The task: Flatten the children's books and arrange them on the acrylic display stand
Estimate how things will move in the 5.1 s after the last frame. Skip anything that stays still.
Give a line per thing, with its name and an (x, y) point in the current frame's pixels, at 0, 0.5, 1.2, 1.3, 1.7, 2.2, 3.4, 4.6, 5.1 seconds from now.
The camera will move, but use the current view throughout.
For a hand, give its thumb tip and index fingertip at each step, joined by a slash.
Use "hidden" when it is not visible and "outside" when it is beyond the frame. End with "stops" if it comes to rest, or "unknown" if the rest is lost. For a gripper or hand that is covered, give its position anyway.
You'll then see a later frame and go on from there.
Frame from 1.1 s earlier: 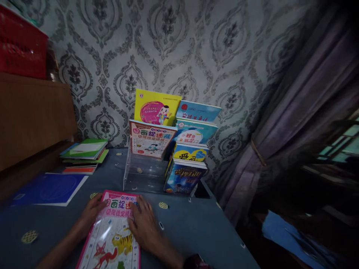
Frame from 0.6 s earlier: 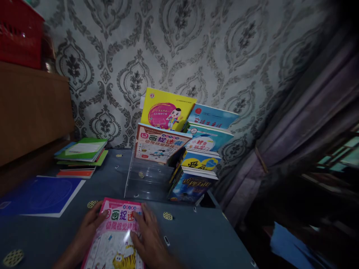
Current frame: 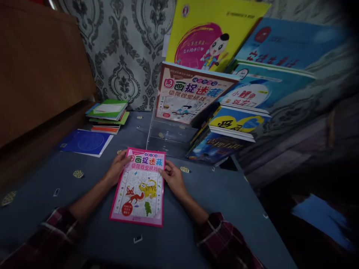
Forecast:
pink children's picture book: (140, 185) (129, 195) (131, 194) (132, 194) (132, 194) (136, 189) (143, 187) (155, 182) (160, 172)
left hand: (136, 157)/(133, 152) (145, 164)/(146, 160) (159, 199)/(159, 191) (159, 198)/(159, 191) (158, 197)/(160, 191) (151, 219)/(152, 198) (136, 227)/(141, 225) (151, 173)/(143, 160) (159, 171)/(150, 164)
right hand: (156, 170)/(158, 160) (161, 175)/(157, 169) (163, 179)/(158, 180) (163, 178)/(159, 181) (166, 176)/(159, 182) (163, 182)/(161, 175) (170, 170)/(171, 165) (178, 179)/(171, 179) (186, 183)/(180, 167)

